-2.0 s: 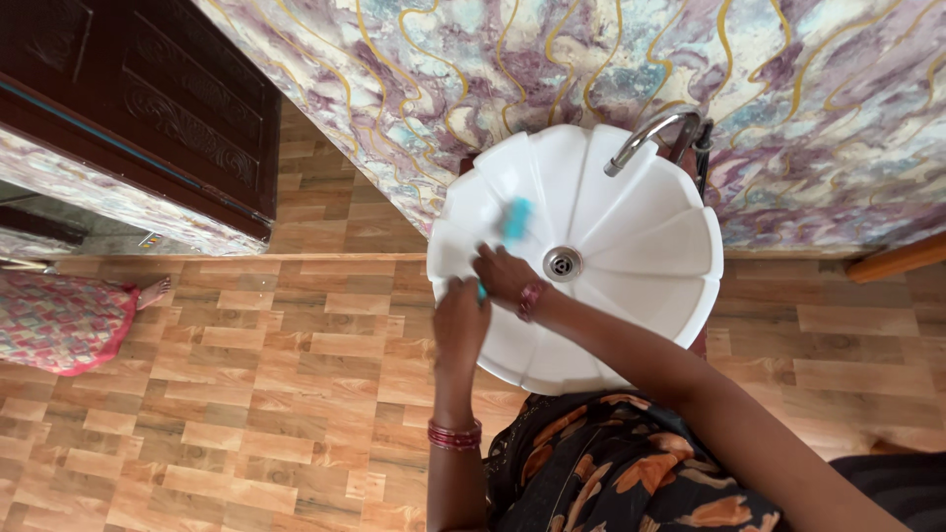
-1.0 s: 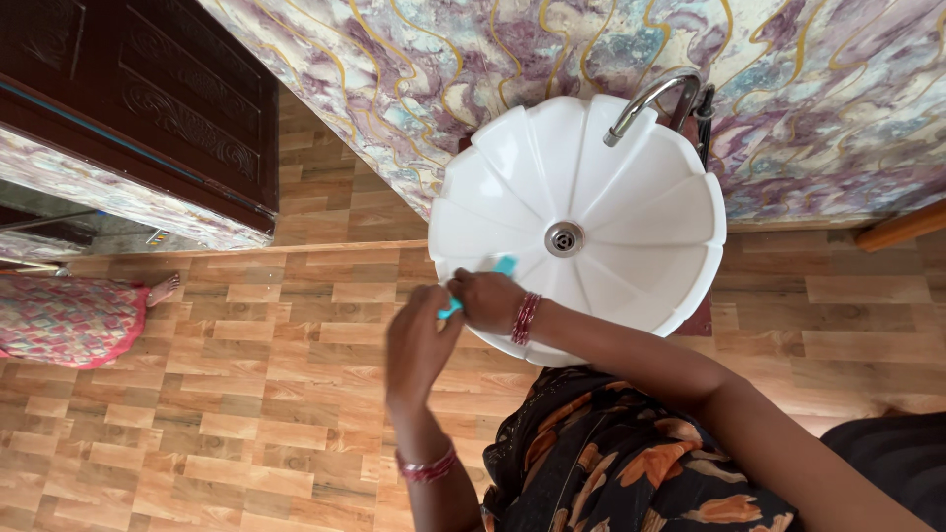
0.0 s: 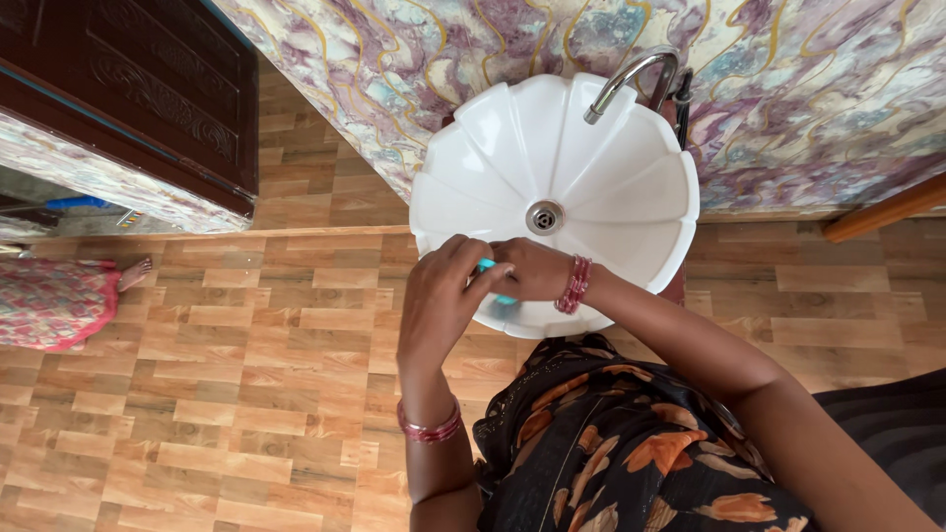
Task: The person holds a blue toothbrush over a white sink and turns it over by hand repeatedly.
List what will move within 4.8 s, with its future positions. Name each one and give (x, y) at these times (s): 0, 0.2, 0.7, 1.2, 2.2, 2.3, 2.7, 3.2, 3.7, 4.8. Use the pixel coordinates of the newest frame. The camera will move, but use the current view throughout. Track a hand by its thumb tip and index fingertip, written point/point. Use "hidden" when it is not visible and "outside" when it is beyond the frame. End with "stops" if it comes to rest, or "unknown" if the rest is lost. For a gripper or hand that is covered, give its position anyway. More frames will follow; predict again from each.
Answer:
blue cleaning brush: (495, 278) (510, 264) (554, 257) (576, 250) (602, 232) (604, 232) (607, 218) (608, 220) (586, 212) (529, 215)
left hand: (504, 268)/(482, 264) (528, 268)/(508, 262) (575, 292)/(553, 286) (623, 282)/(597, 278) (667, 261)/(641, 258) (665, 259)/(639, 256) (662, 258)/(640, 256) (639, 274)/(642, 247) (596, 258)/(607, 234) (521, 282)/(527, 269)
right hand: (488, 285)/(487, 273) (502, 276)/(499, 258) (556, 287)/(550, 273) (593, 270)/(587, 265) (630, 254)/(624, 239) (626, 253)/(620, 239) (622, 248)/(610, 235) (618, 247)/(608, 229) (588, 246)/(576, 237) (517, 261)/(511, 248)

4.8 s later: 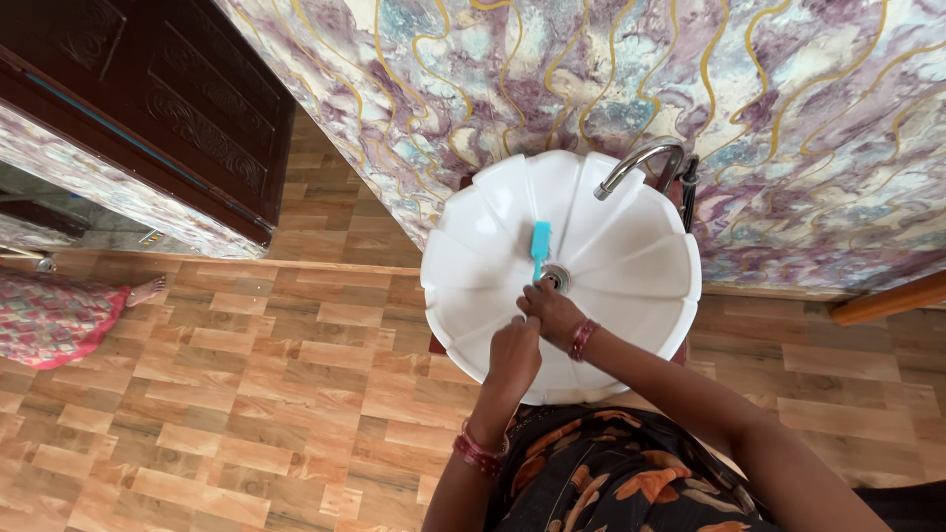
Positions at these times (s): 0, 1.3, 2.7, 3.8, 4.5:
blue cleaning brush: (538, 267) (465, 247) (483, 327) (545, 332) (567, 303)
left hand: (525, 331)/(531, 319) (442, 306)/(440, 300) (467, 351)/(457, 342) (553, 338)/(536, 338) (597, 331)/(572, 327)
right hand: (524, 310)/(519, 297) (453, 288)/(448, 277) (480, 355)/(475, 334) (544, 342)/(552, 338) (589, 324)/(571, 308)

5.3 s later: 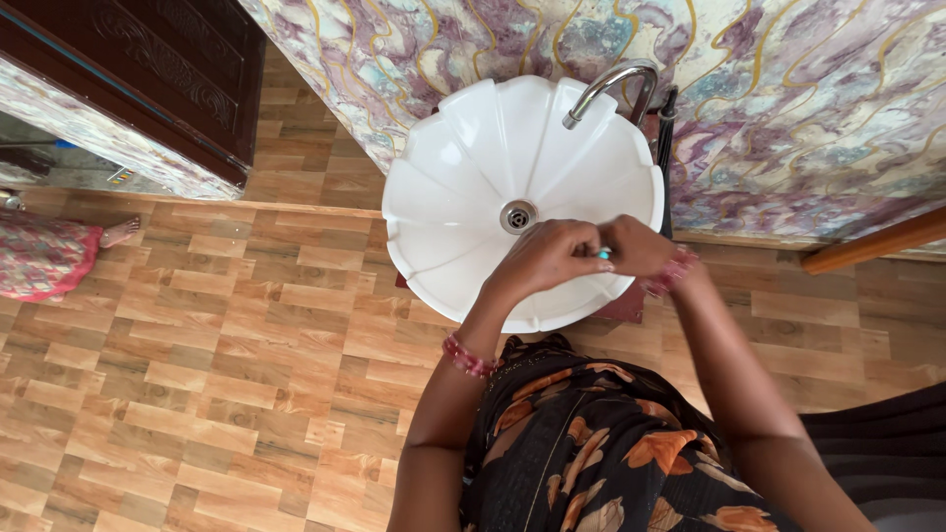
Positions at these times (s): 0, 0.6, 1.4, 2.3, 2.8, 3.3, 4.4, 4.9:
blue cleaning brush: (599, 253) (565, 230) (622, 185) (563, 153) (530, 166) (535, 157) (506, 150) (458, 170)
left hand: (609, 268)/(585, 262) (615, 265)/(592, 254) (628, 248)/(625, 243) (565, 217)/(574, 189) (531, 224)/(534, 196) (530, 217)/(532, 193) (497, 211)/(498, 194) (466, 233)/(466, 213)
right hand: (591, 266)/(596, 250) (596, 253)/(591, 244) (623, 230)/(608, 208) (557, 202)/(551, 183) (529, 212)/(521, 199) (530, 202)/(526, 184) (496, 200)/(495, 194) (460, 219)/(458, 202)

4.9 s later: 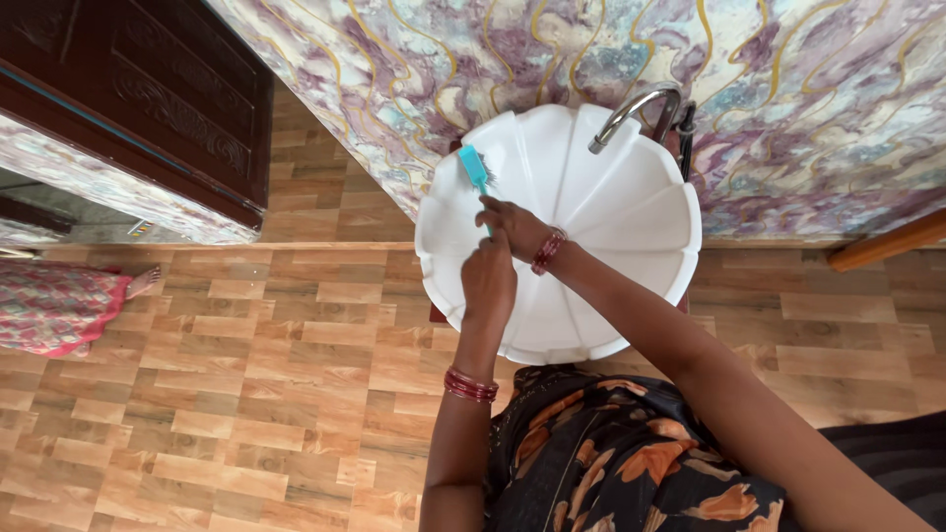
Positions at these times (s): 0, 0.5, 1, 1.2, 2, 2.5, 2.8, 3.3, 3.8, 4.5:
blue cleaning brush: (483, 194) (477, 220) (454, 248) (472, 249) (462, 283) (511, 302) (525, 266) (548, 284) (562, 271) (635, 279)
left hand: (497, 256)/(496, 236) (475, 273)/(477, 265) (434, 297)/(438, 296) (443, 295)/(444, 294) (467, 301)/(452, 294) (507, 304)/(493, 305) (530, 294)/(516, 289) (558, 296)/(542, 290) (595, 303)/(575, 299) (643, 299)/(620, 292)
right hand: (486, 241)/(484, 224) (475, 262)/(471, 245) (444, 289)/(445, 274) (452, 280)/(458, 277) (469, 305)/(461, 281) (512, 304)/(513, 296) (532, 291)/(524, 274) (548, 289)/(539, 276) (574, 302)/(575, 280) (642, 292)/(637, 275)

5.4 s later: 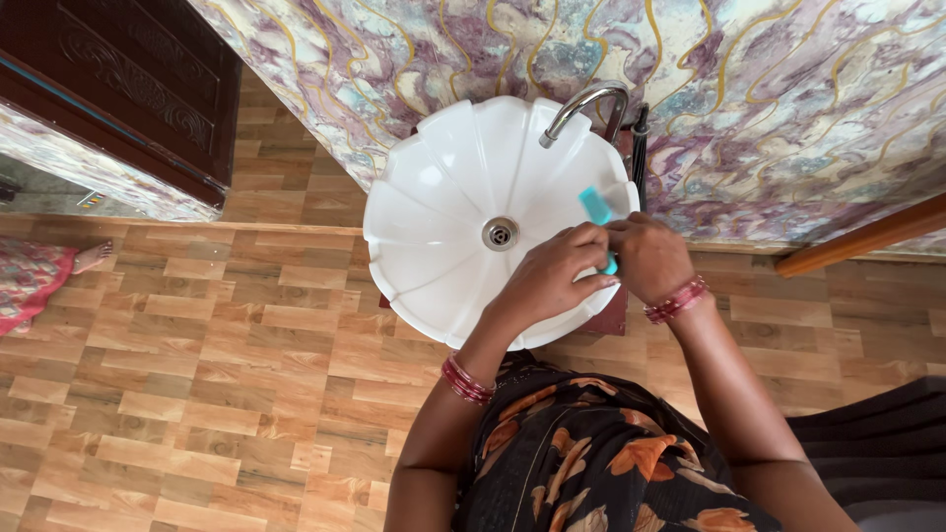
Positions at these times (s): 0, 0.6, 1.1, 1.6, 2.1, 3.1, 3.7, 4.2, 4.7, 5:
blue cleaning brush: (602, 226) (589, 210) (558, 203) (517, 194) (491, 187) (428, 206) (455, 252) (445, 259) (454, 254) (445, 288)
left hand: (607, 285)/(589, 276) (598, 281)/(597, 263) (564, 262)/(566, 249) (512, 250)/(522, 227) (497, 247)/(500, 219) (427, 277)/(430, 266) (403, 294)/(407, 292) (415, 299)/(403, 293) (438, 280)/(428, 275) (442, 296)/(425, 296)
right hand: (612, 258)/(608, 249) (592, 245)/(581, 230) (558, 242)/(549, 227) (514, 231)/(507, 218) (492, 227)/(486, 216) (428, 259)/(427, 246) (423, 282)/(430, 280) (425, 286)/(430, 281) (452, 280)/(448, 267) (450, 300)/(446, 282)

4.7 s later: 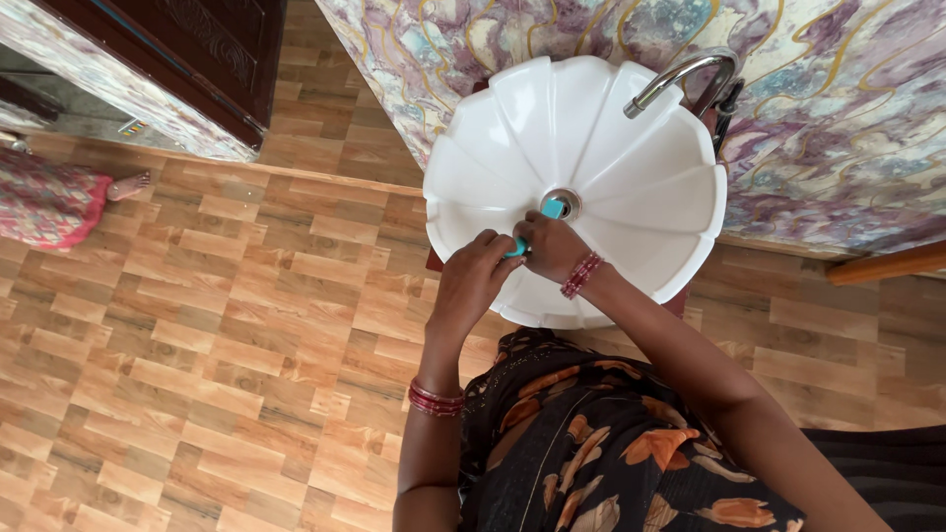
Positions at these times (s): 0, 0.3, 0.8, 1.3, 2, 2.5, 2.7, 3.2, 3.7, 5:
blue cleaning brush: (534, 229) (525, 267) (564, 275) (607, 268) (616, 252) (656, 264) (678, 250) (681, 226) (672, 194) (577, 196)
left hand: (525, 257)/(512, 250) (531, 277)/(511, 274) (570, 284)/(549, 277) (620, 283)/(593, 274) (659, 290)/(630, 282) (669, 284)/(641, 275) (690, 291)/(660, 279) (682, 284)/(661, 270) (643, 260)/(655, 250) (568, 255)/(576, 224)
right hand: (519, 256)/(516, 241) (521, 278)/(517, 258) (556, 283)/(557, 265) (586, 274)/(592, 258) (625, 270)/(623, 259) (638, 270)/(650, 255) (681, 278)/(685, 261) (680, 250)/(664, 238) (657, 235)/(648, 220) (567, 230)/(559, 216)

